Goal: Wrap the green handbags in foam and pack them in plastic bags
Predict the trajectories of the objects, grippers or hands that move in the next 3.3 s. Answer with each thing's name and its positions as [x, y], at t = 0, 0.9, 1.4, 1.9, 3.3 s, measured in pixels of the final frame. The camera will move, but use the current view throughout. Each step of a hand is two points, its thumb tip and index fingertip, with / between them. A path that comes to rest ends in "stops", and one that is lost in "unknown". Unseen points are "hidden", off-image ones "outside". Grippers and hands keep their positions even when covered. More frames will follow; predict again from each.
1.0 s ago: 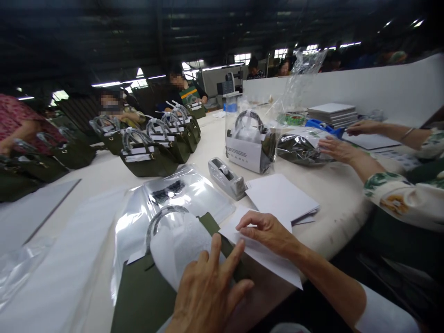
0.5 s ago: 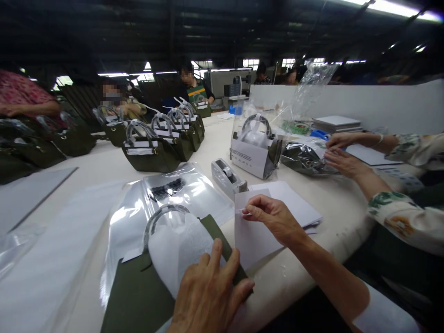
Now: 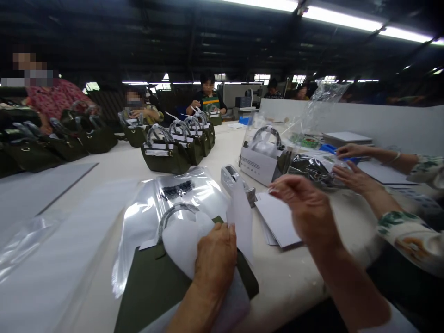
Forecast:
green handbag: [180, 276] [180, 276] [180, 276] [180, 276] [188, 290]
white foam wrap: [191, 250] [191, 250] [191, 250] [193, 241] [197, 268]
white card sheet: [240, 217] [230, 210] [235, 213] [292, 212] [292, 215]
left hand: [231, 226]/[231, 239] [233, 234]/[225, 244] [231, 232]/[228, 247] [232, 229]/[235, 235] [206, 265]/[213, 247]
right hand: [277, 191]/[275, 190] [316, 276]/[319, 283] [302, 250]/[291, 253] [304, 230]/[309, 238] [242, 270]/[242, 273]

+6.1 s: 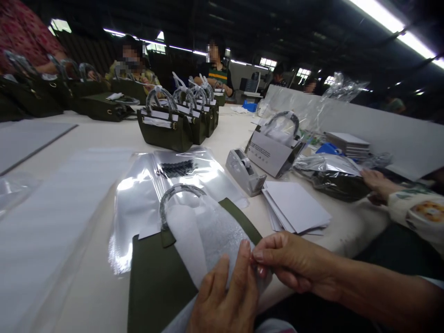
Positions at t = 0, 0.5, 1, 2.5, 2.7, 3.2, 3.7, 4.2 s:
green handbag: [193, 266] [188, 268] [194, 263] [213, 260] [209, 259] [213, 259] [212, 264] [214, 261]
white foam wrap: [207, 242] [206, 240] [214, 244] [210, 256] [206, 256] [211, 256] stops
piece of clear tape: [253, 256] [258, 265] [264, 278] hidden hidden hidden hidden hidden
left hand: [249, 292]/[254, 268] [250, 290]/[255, 267] [255, 297]/[263, 272] [164, 295]/[160, 298] [157, 294]/[154, 289] [149, 320]/[151, 314] [160, 306]/[150, 313] [158, 306]/[155, 298]
right hand: [252, 253]/[259, 270] [262, 260]/[260, 250] [297, 266]/[301, 278] [202, 295]/[171, 304] [194, 314]/[165, 321] [199, 314]/[171, 320] [202, 321]/[169, 328] [200, 319]/[175, 326]

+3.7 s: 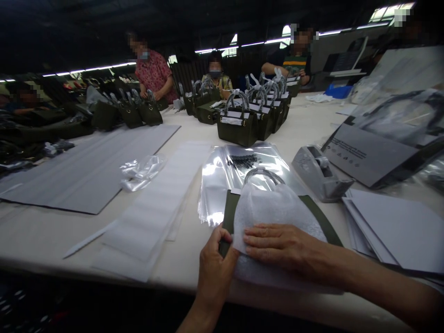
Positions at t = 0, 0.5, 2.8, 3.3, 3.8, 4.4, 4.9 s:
green handbag: [277, 233] [279, 233] hidden hidden [265, 230] [263, 228] [267, 231]
white foam wrap: [277, 231] [277, 230] hidden hidden [265, 230] [262, 226] [266, 228]
piece of clear tape: hidden hidden [333, 169] [350, 188] [269, 244] [234, 246] [240, 262]
right hand: [269, 263]/[244, 255] [266, 262]/[246, 258] [340, 163]/[340, 168] [349, 189]/[358, 193] [273, 242]/[260, 245] [248, 238]/[240, 245] [261, 259]/[253, 265]

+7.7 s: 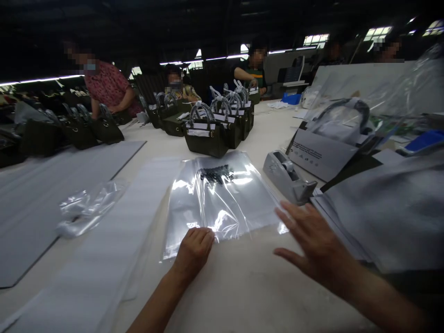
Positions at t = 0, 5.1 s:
green handbag: [392, 213] outside
white foam wrap: [392, 208] outside
clear plastic bag: [219, 199] [221, 219]
left hand: [212, 238]/[216, 237] [266, 216]/[260, 219]
right hand: [279, 243]/[274, 213] outside

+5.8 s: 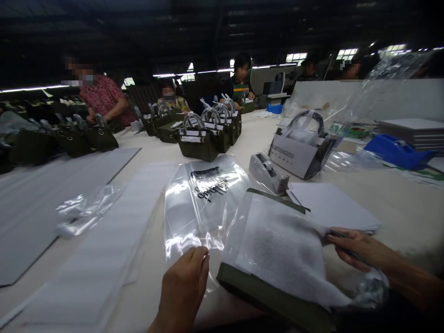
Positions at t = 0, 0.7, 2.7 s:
green handbag: [281, 254] [272, 244] [224, 212]
white foam wrap: [284, 248] [276, 232] [224, 206]
left hand: [204, 258]/[210, 253] [203, 245]/[205, 238] [229, 250]/[209, 222]
right hand: [324, 236]/[324, 243] [316, 243]/[318, 248] [260, 218]/[262, 222]

